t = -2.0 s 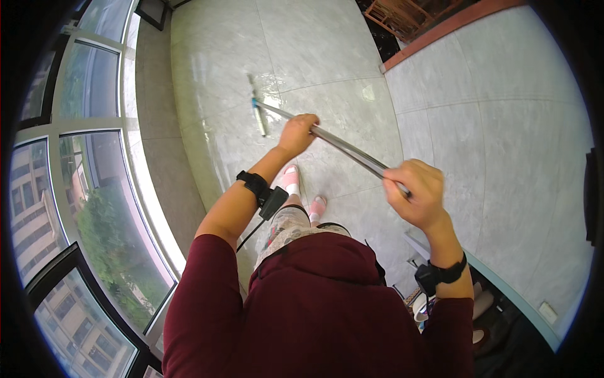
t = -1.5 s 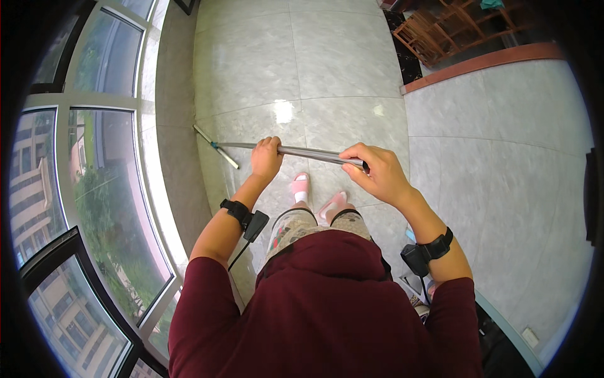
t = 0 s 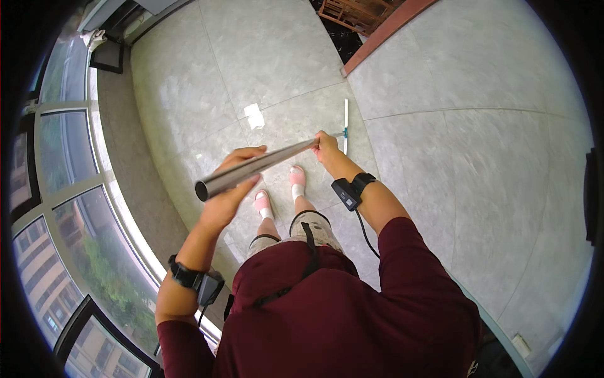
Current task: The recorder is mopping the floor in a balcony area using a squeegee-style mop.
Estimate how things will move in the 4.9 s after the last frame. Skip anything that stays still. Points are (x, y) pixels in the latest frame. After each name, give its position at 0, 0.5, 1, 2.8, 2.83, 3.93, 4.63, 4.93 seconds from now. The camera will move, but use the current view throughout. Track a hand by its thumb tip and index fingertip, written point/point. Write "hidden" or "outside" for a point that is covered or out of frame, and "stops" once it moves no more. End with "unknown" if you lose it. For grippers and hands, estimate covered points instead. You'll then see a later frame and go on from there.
metal-handled floor squeegee: (307, 145) (231, 134) (296, 173) (215, 146) (205, 147) (131, 207) (159, 70) (202, 56)
left hand: (258, 177)/(256, 163) (168, 241)/(168, 236) (198, 198)/(200, 207) (139, 207)/(142, 211) (130, 210)/(133, 214) (107, 236)/(109, 247) (128, 105)/(123, 109) (147, 78)/(143, 80)
right hand: (313, 133)/(315, 135) (225, 131)/(227, 133) (296, 167)/(296, 170) (227, 137)/(229, 142) (218, 139)/(221, 144) (153, 209)/(154, 208) (178, 71)/(182, 71) (229, 61)/(231, 61)

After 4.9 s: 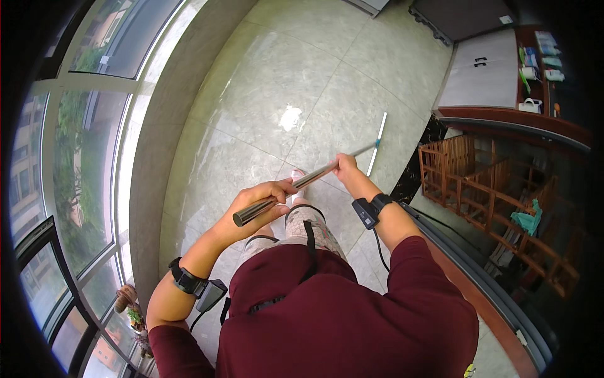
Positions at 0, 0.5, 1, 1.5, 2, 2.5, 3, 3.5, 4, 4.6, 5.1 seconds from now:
metal-handled floor squeegee: (331, 167) (254, 157) (177, 189) (197, 181) (203, 173) (170, 224) (162, 232) (177, 145) (200, 162) (328, 102) (337, 137)
left hand: (288, 211)/(283, 205) (199, 247)/(189, 243) (172, 238)/(164, 244) (224, 175)/(213, 161) (255, 149)/(248, 136) (191, 207)/(183, 203) (185, 217)/(180, 218) (218, 122)/(213, 119) (230, 153)/(224, 150) (341, 101)/(334, 94) (337, 143)/(330, 137)
right hand: (335, 154)/(336, 154) (253, 141)/(255, 145) (194, 177)/(193, 163) (217, 222)/(193, 167) (257, 171)/(253, 165) (162, 218)/(160, 216) (145, 235)/(145, 232) (145, 177)/(152, 167) (226, 161)/(230, 152) (447, 118)/(438, 112) (451, 123)/(442, 117)

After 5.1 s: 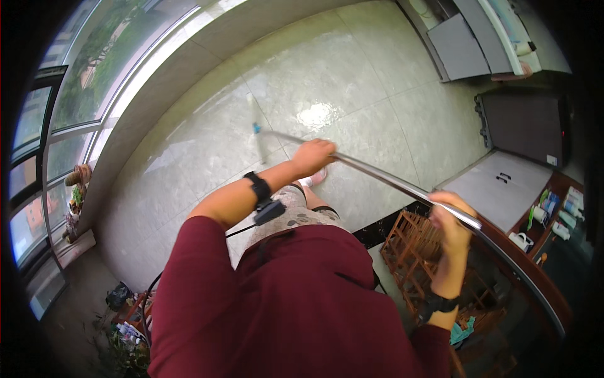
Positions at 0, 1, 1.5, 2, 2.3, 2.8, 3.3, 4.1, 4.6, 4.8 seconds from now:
metal-handled floor squeegee: (336, 156) (417, 108) (280, 62) (373, 30) (417, 42) (354, 36) (370, 18) (491, 99) (440, 39) (438, 30)
left hand: (334, 161)/(332, 153) (408, 117)/(409, 109) (272, 83)/(272, 78) (363, 50)/(366, 49) (406, 63)/(412, 62) (338, 64)/(340, 59) (345, 35)/(348, 35) (471, 109)/(474, 109) (409, 43)/(412, 43) (406, 35)/(409, 36)
right hand: (437, 207)/(433, 198) (505, 209)/(505, 194) (340, 46)/(336, 44) (459, 40)/(454, 41) (496, 71)/(492, 70) (441, 34)/(437, 36) (437, 25)/(430, 22) (537, 145)/(536, 140) (493, 79)/(489, 76) (492, 56)/(488, 54)

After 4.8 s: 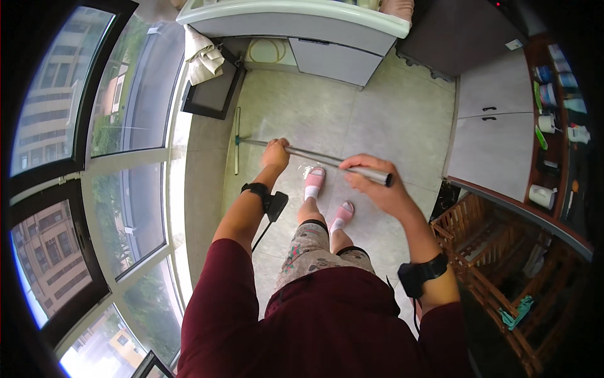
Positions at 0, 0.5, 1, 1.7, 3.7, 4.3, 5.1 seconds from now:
metal-handled floor squeegee: (291, 150) (358, 117) (408, 155) (430, 267) (460, 248) (419, 295) (426, 230)
left hand: (285, 152)/(287, 147) (353, 122)/(359, 117) (402, 160)/(406, 153) (410, 261)/(421, 255) (473, 283)/(476, 276) (442, 304)/(443, 302) (455, 235)/(447, 224)
right hand: (350, 177)/(346, 172) (427, 180)/(425, 171) (462, 252)/(464, 240) (455, 342)/(454, 341) (455, 218)/(449, 214) (412, 276)/(409, 274) (414, 203)/(405, 205)

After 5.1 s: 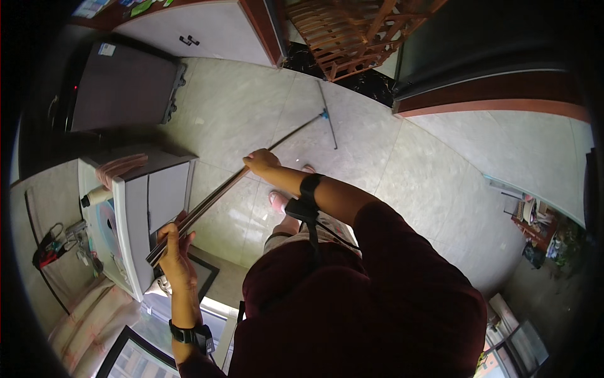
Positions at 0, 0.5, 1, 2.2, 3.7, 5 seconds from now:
metal-handled floor squeegee: (246, 169) (213, 172) (271, 219) (149, 197) (141, 141) (124, 201)
left hand: (172, 226)/(175, 222) (153, 250)/(162, 243) (211, 254)/(212, 246) (117, 255)/(116, 249) (109, 193)/(109, 186) (120, 223)/(110, 222)
right hand: (244, 160)/(251, 165) (216, 161)/(222, 165) (288, 195)/(290, 201) (165, 174)/(176, 170) (161, 132)/(168, 132) (130, 196)/(139, 189)

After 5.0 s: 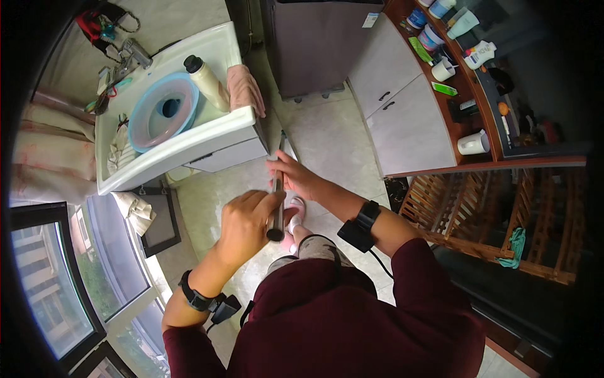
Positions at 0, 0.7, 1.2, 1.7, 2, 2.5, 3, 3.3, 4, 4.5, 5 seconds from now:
metal-handled floor squeegee: (279, 176) (301, 140) (288, 94) (280, 84) (282, 74) (282, 81) (303, 100) (313, 120) (358, 178) (377, 189) (400, 214)
left hand: (289, 215)/(280, 199) (309, 217)/(315, 189) (297, 173)/(294, 160) (302, 156)/(298, 145) (307, 151)/(303, 139) (297, 167)/(293, 156) (303, 169)/(299, 159) (321, 182)/(319, 171) (343, 248)/(341, 238) (353, 243)/(347, 236) (400, 204)/(393, 181)
right hand: (269, 164)/(269, 160) (304, 162)/(305, 158) (291, 108)/(295, 108) (282, 94)/(287, 94) (281, 78)/(285, 79) (284, 92)/(285, 92) (318, 117)/(317, 113) (334, 134)/(330, 133) (388, 196)/(378, 189) (417, 204)/(407, 191) (467, 218)/(444, 201)

